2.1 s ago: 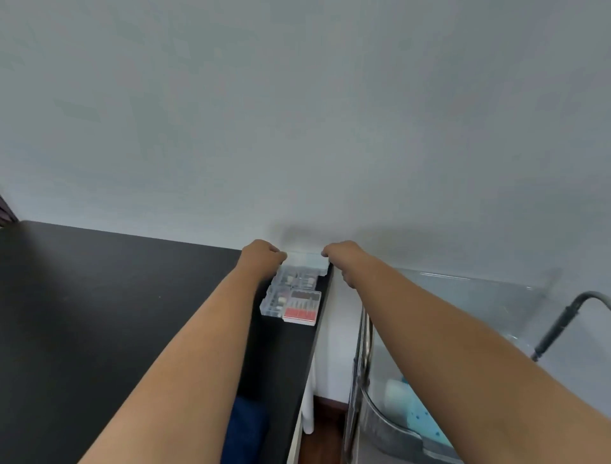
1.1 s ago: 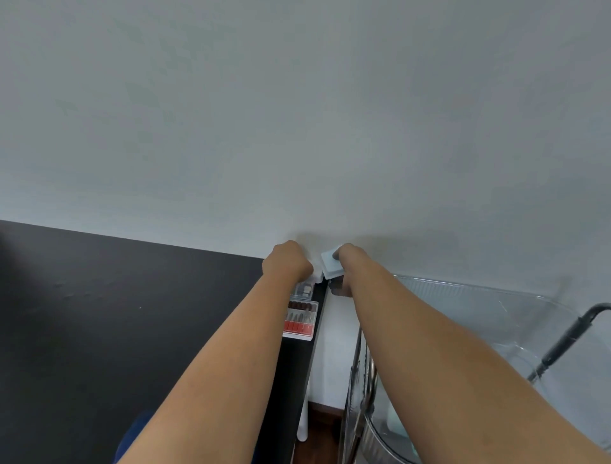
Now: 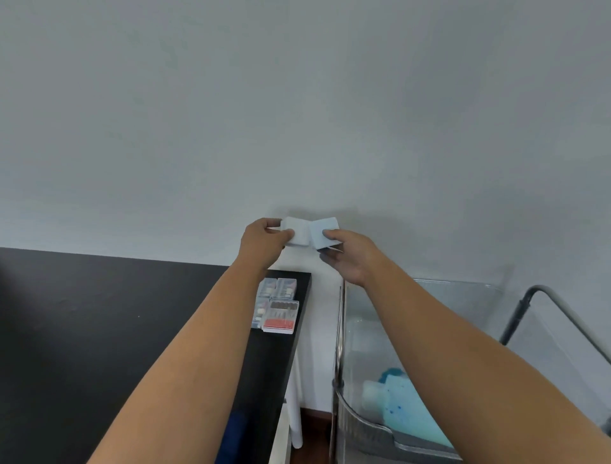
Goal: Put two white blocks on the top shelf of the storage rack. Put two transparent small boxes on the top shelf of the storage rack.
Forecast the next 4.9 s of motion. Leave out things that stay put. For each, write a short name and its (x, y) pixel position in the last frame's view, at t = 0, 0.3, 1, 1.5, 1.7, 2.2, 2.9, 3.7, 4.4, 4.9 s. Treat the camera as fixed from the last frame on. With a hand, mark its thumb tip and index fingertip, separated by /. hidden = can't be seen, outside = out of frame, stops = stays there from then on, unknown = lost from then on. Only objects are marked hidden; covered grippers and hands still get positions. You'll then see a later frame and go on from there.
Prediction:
white block: (296, 231) (364, 223) (449, 340) (457, 345) (458, 344) (461, 342) stops
bluish-white block: (325, 232) (407, 226) (479, 343) (486, 348) (483, 344) (482, 343) (482, 342) (493, 345) stops
left hand: (289, 231)/(282, 224) (354, 223)/(350, 215) (444, 334)/(435, 320) (441, 338)/(437, 332) (449, 339)/(433, 334) (450, 344)/(439, 342) (465, 358)/(447, 330) (429, 323)/(428, 304) (266, 282)/(261, 268) (267, 316)/(250, 298)
right hand: (323, 236)/(323, 234) (404, 230)/(403, 225) (486, 341)/(480, 334) (492, 335)/(485, 329) (489, 349)/(480, 331) (493, 354)/(483, 337) (496, 349)/(485, 337) (486, 318)/(478, 309) (331, 275)/(318, 269) (289, 289)/(292, 277)

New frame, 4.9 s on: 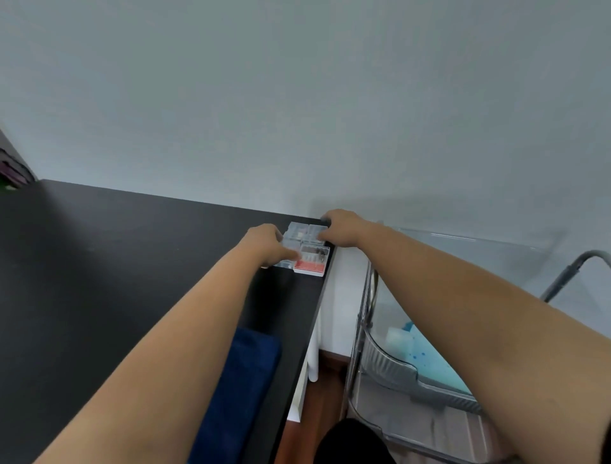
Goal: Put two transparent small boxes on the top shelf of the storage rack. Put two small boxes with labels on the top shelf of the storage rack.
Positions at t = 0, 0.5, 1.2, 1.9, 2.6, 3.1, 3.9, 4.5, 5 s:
small transparent box: (284, 258) (277, 246) (421, 229) (441, 289) (443, 292) (445, 290) (450, 294) stops
small transparent box: (319, 234) (319, 232) (457, 239) (467, 298) (465, 297) (465, 294) (472, 298) stops
small clear box with label: (299, 232) (299, 232) (299, 232) (299, 232) (299, 232) (299, 232) (299, 232) (295, 234) (292, 245)
small box with red label: (312, 259) (312, 259) (312, 259) (312, 259) (312, 259) (312, 259) (311, 261) (310, 262) (326, 237)
left hand: (299, 258)/(282, 241) (277, 256)/(271, 234) (430, 240)/(422, 212) (439, 292)/(422, 281) (440, 306)/(436, 280) (441, 306)/(439, 281) (405, 199)/(412, 184) (287, 252)/(296, 228) (288, 262)/(293, 231)
right hand: (320, 235)/(323, 224) (319, 234)/(324, 219) (463, 244)/(460, 229) (460, 298)/(458, 280) (461, 307)/(458, 285) (461, 305)/(460, 283) (436, 233)/(429, 220) (308, 264)/(315, 240) (327, 255)/(317, 208)

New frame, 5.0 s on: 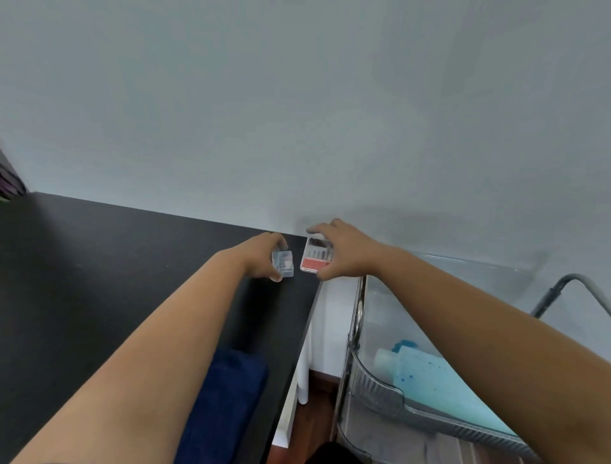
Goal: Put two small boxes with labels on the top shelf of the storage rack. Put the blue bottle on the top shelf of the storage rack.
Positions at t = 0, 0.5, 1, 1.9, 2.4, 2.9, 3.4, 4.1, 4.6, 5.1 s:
small clear box with label: (283, 263) (397, 238) (409, 305) (415, 306) (416, 306) (418, 306) (421, 306) (424, 306) stops
small box with red label: (316, 255) (444, 263) (444, 309) (436, 306) (442, 306) (444, 306) (448, 305) (450, 305) (461, 310) (461, 310)
light blue bottle: (441, 387) (441, 387) (441, 387) (441, 387) (441, 387) (441, 387) (441, 387) (441, 387) (441, 387) (462, 388)
left hand: (278, 280)/(284, 249) (399, 262)/(402, 224) (410, 319)/(405, 290) (424, 323)/(419, 299) (425, 321)/(420, 301) (425, 322)/(421, 302) (430, 323)/(423, 302) (437, 319)/(427, 293) (389, 332)/(392, 318) (380, 380)/(376, 349)
right hand: (317, 274)/(307, 227) (439, 284)/(447, 243) (436, 313)/(462, 298) (450, 327)/(440, 297) (462, 319)/(451, 295) (456, 321)/(452, 300) (455, 330)/(459, 301) (463, 325)/(457, 295) (502, 321)/(482, 317) (537, 357)/(536, 359)

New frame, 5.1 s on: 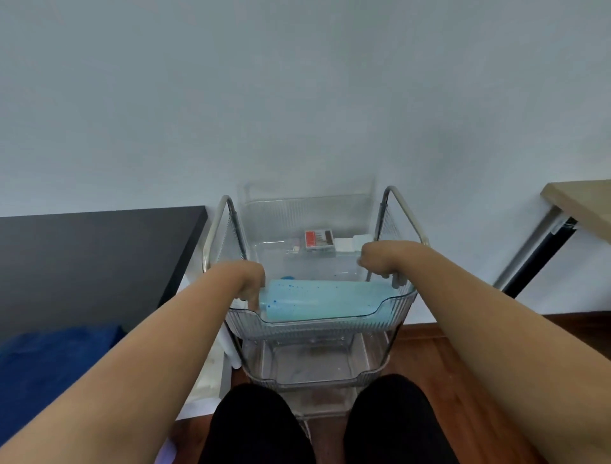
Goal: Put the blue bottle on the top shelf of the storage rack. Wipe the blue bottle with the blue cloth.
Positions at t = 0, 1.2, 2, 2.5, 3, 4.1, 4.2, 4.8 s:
light blue bottle: (327, 299) (299, 259) stops
dark blue cloth: (52, 371) (52, 371) (52, 371) (40, 394) (39, 394) (373, 277) (368, 260) (320, 231)
left hand: (255, 313)/(254, 291) (287, 213)/(311, 192) (129, 306)/(140, 280) (14, 369)/outside (24, 375)/(11, 367) (283, 209)/(286, 190) (297, 192)/(300, 176) (304, 197)/(302, 188)
right hand: (364, 256)/(370, 259) (341, 264)/(316, 239) (299, 286)/(277, 286) (94, 355)/(72, 340) (67, 371)/(74, 334) (387, 227)/(391, 216) (386, 209)/(391, 198) (320, 180)/(308, 191)

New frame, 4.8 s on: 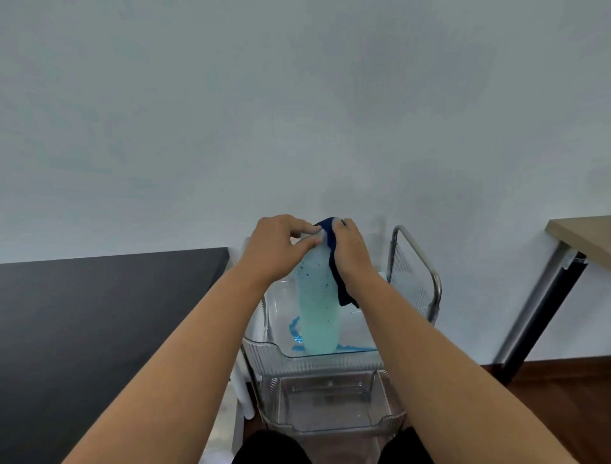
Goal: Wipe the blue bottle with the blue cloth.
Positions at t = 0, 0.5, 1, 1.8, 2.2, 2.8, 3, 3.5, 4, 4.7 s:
light blue bottle: (318, 295) (307, 293) (311, 290) (306, 295) (309, 294) (306, 295) (303, 293) (296, 291) (288, 293) (286, 291)
dark blue cloth: (336, 266) (324, 280) (342, 268) (328, 290) (342, 281) (344, 279) (339, 282) (317, 260) (325, 279) (316, 288)
left hand: (321, 236)/(319, 228) (312, 236)/(316, 228) (309, 237)/(309, 218) (316, 229)/(310, 225) (314, 232)/(312, 225) (308, 234)/(313, 227) (300, 232)/(309, 222) (304, 235)/(300, 226) (287, 237)/(294, 224) (277, 241)/(291, 225)
right hand: (334, 221)/(324, 231) (322, 262)/(320, 248) (335, 234)/(326, 236) (329, 264)/(324, 253) (332, 246)/(325, 246) (322, 240)/(313, 244) (328, 248)/(319, 246) (309, 258)/(301, 248) (308, 244)/(305, 249) (303, 246)/(304, 246)

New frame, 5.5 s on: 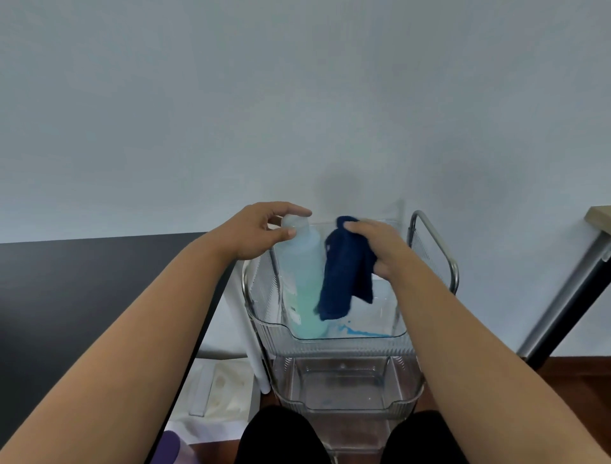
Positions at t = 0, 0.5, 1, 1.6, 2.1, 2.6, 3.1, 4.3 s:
dark blue cloth: (346, 268) (337, 278) (347, 279) (356, 288) (346, 268) (346, 272) (340, 266) (353, 278)
left hand: (295, 232)/(312, 215) (302, 233)/(310, 213) (315, 229)/(306, 213) (311, 225)/(307, 212) (306, 224)/(305, 210) (300, 227)/(306, 208) (291, 231)/(304, 217) (303, 262)/(312, 215)
right hand: (341, 229)/(339, 226) (318, 231)/(314, 231) (324, 234)/(324, 239) (320, 248)/(314, 242) (315, 235)/(330, 212) (321, 237)/(333, 214) (317, 230)/(327, 206) (327, 237)/(329, 209)

